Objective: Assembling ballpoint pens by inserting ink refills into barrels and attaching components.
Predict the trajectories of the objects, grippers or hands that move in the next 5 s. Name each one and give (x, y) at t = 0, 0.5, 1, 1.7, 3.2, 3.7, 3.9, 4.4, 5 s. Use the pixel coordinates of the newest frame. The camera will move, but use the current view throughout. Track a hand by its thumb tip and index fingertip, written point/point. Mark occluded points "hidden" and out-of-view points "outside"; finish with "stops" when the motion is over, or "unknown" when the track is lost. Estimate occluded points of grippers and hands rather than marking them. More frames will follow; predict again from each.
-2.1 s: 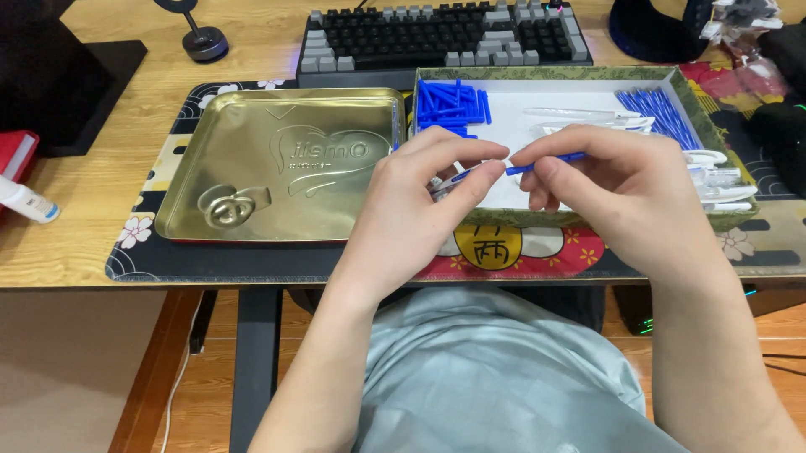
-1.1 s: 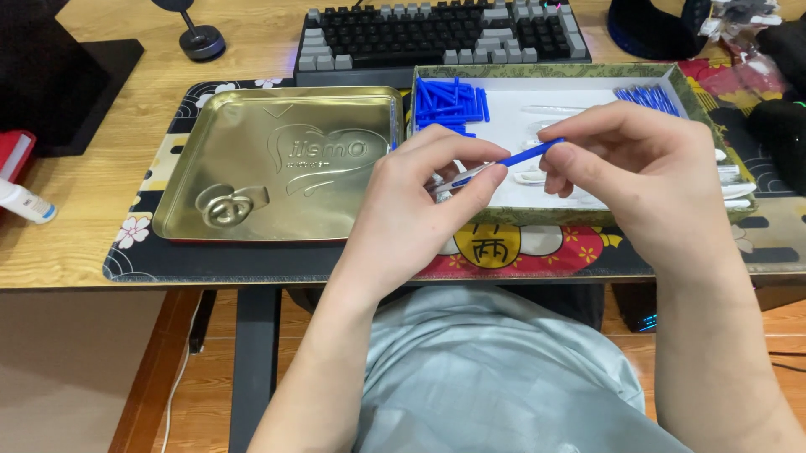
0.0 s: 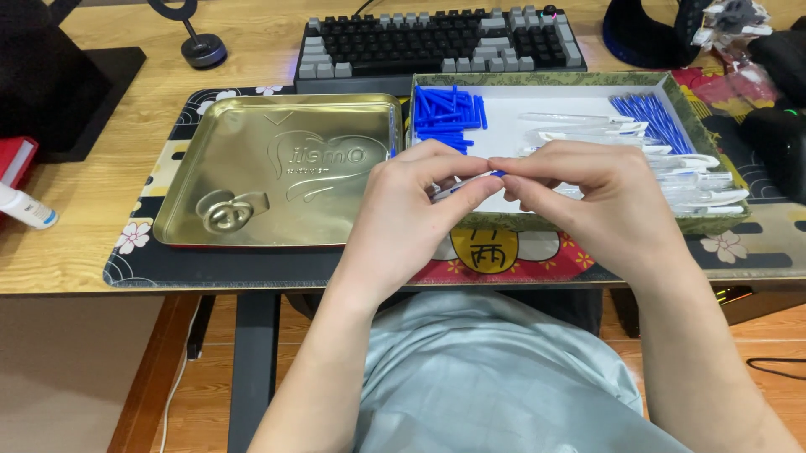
clear pen barrel with white clip: (451, 189) (448, 188) (447, 189) (482, 172) (395, 129) (328, 142) (342, 151) (367, 137) (357, 136)
blue plastic pen plunger: (497, 174) (495, 173) (494, 174) (538, 172) hidden hidden hidden hidden hidden
left hand: (497, 181)/(498, 173) (496, 181)/(497, 174) (492, 179)/(498, 173) (476, 178)/(484, 168) (395, 138)/(404, 132) (316, 158)/(326, 144) (332, 163)/(342, 172) (368, 148)/(364, 143) (337, 156)/(349, 156)
right hand: (509, 183)/(491, 169) (507, 184)/(490, 168) (506, 184)/(487, 166) (549, 176)/(535, 171) (610, 126)/(572, 128) (600, 138)/(571, 151) (595, 142)/(568, 156) (587, 149)/(561, 162) (576, 164)/(551, 171)

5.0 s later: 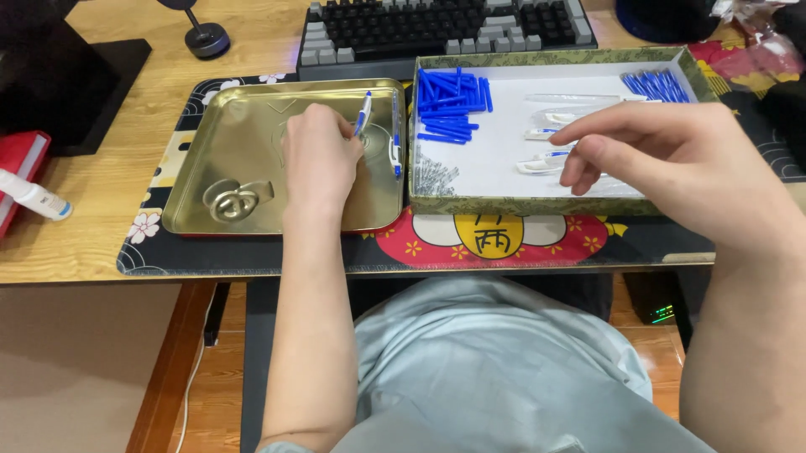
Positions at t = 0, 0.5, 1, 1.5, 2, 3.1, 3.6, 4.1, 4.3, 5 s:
clear pen barrel with white clip: (360, 122) (359, 118) (377, 112) (383, 117) (383, 105) hidden hidden hidden hidden hidden
clear pen barrel with white clip: hidden hidden hidden hidden hidden (471, 55) (478, 63) (469, 90) (427, 110) (402, 133)
small metal spring: hidden hidden hidden hidden hidden hidden hidden hidden (446, 182) (464, 126)
left hand: (341, 143)/(353, 142) (344, 142)/(351, 132) (373, 127)/(372, 155) (398, 126)/(388, 139) (413, 136)/(422, 122) (415, 116)/(424, 92) (421, 119)/(428, 95) (418, 118)/(426, 96) (387, 98)/(395, 83) (424, 130)/(433, 111)
right hand: (583, 145)/(557, 153) (566, 159)/(540, 164) (624, 132)/(616, 129) (636, 135)/(638, 133) (645, 114)/(644, 115) (465, 192)/(458, 198) (454, 190)/(444, 188) (444, 189)/(446, 194) (449, 180)/(451, 185) (468, 123)/(473, 135)

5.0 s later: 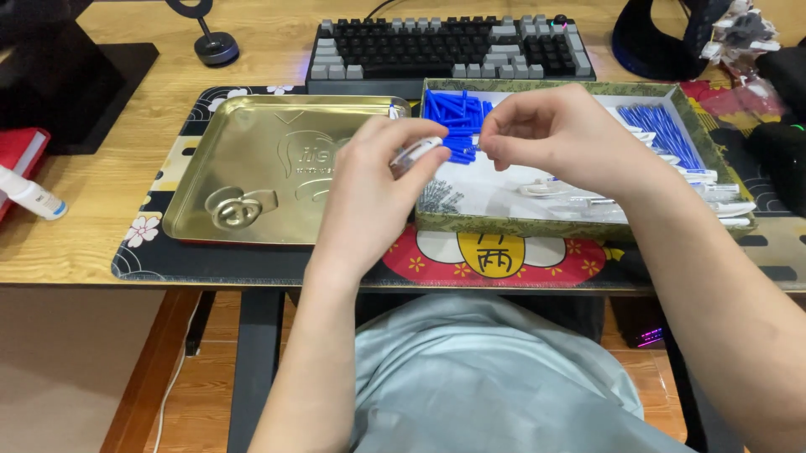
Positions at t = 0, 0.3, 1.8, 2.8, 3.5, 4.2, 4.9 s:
clear pen barrel with white clip: (418, 151) (435, 157) (396, 151) (405, 152) stops
left hand: (440, 149)/(449, 132) (468, 152)/(472, 148) (427, 128)/(437, 122) (433, 135)/(446, 130) (443, 137)/(454, 136) stops
right hand: (480, 144)/(484, 156) (482, 144)/(484, 153) (475, 146)/(474, 129) (597, 152)/(607, 158) (606, 104)/(619, 119) (628, 121)/(658, 114) (621, 126)/(662, 120)

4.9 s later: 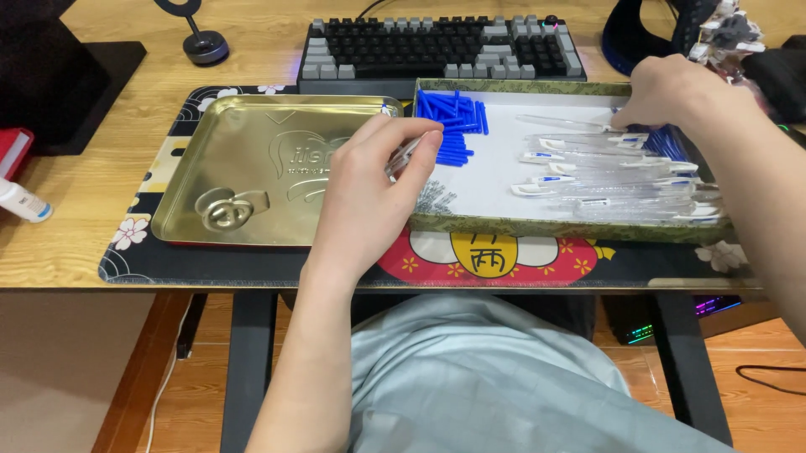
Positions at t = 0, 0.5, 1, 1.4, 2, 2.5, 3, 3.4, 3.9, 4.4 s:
clear pen barrel with white clip: (403, 155) (401, 153) (412, 159) (430, 160) (446, 171) (444, 166) (398, 141) stops
thin blue ink refill: hidden (638, 101) (555, 98) (492, 142) (497, 154) (496, 146) hidden hidden hidden hidden
blue plastic pen plunger: hidden hidden hidden hidden hidden hidden hidden hidden (462, 109) (481, 96)
left hand: (433, 139)/(444, 139) (431, 137)/(443, 129) (445, 144)/(455, 143) (462, 148)/(472, 146) (476, 166)/(482, 162) (475, 162)/(475, 154) (423, 126)/(429, 124) (427, 131)/(433, 129) (430, 135)/(434, 131) (428, 137)/(430, 129)
right hand: (612, 125)/(652, 119) (618, 98)/(656, 102) (555, 110)/(548, 103) (512, 146)/(507, 149) (521, 154)/(519, 161) (459, 55)/(466, 100) (444, 118)/(442, 111) (455, 128)/(452, 130) (452, 120)/(449, 117) (460, 90)/(456, 81)

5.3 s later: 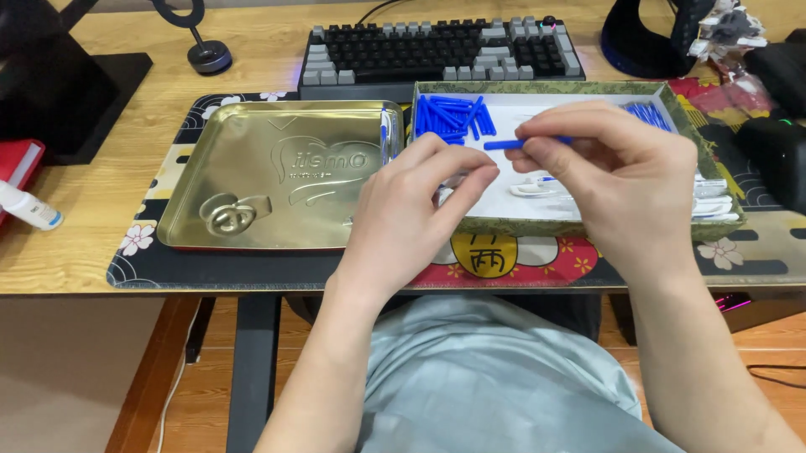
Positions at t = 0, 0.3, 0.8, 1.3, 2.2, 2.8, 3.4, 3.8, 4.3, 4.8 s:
blue plastic pen plunger: (519, 145) (496, 162) (562, 132) (533, 148) (524, 159) (514, 163) (515, 161) (515, 161) (502, 166) (505, 174)
left hand: (486, 171)/(488, 171) (488, 170)/(483, 168) (497, 174)/(501, 157) (499, 173)/(503, 156) (497, 177)/(506, 158) (491, 176)/(498, 168) (490, 176)/(497, 165) (489, 177)/(497, 162) (498, 179)/(499, 157) (500, 189)/(502, 166)
right hand: (527, 141)/(527, 136) (503, 182)/(499, 161) (557, 136)/(566, 118) (528, 158)/(543, 139) (541, 144)/(540, 165) (529, 154)/(527, 168) (540, 154)/(536, 146) (538, 155)/(532, 147) (512, 172)/(509, 159) (517, 175)/(511, 169)

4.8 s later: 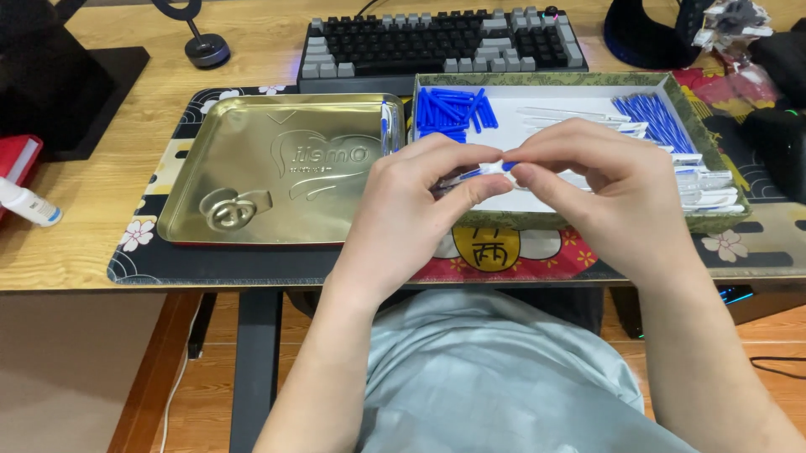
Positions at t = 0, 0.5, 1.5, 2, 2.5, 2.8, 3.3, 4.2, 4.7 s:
clear pen barrel with white clip: (458, 179) (483, 188) (379, 95) (311, 106) (331, 141) (355, 144) (380, 138) (380, 136) (383, 128)
blue plastic pen plunger: (508, 166) (534, 200) (403, 49) (284, 86) hidden hidden hidden hidden hidden
clear pen barrel with white clip: hidden hidden hidden hidden hidden hidden hidden (626, 150) (587, 89)
left hand: (502, 182)/(505, 159) (481, 190)/(482, 185) (381, 115)/(382, 104) (313, 110)/(305, 100) (306, 161)/(323, 156) (335, 167)/(345, 161) (373, 161)/(379, 160) (383, 149)/(379, 151) (470, 148)/(474, 124)
right hand: (519, 167)/(514, 162) (542, 207)/(534, 202) (622, 103)/(628, 29) (607, 110)/(621, 41) (582, 132)/(575, 90) (606, 146)/(605, 131) (612, 147)/(609, 142) (641, 155)/(637, 156) (588, 107)/(593, 101)

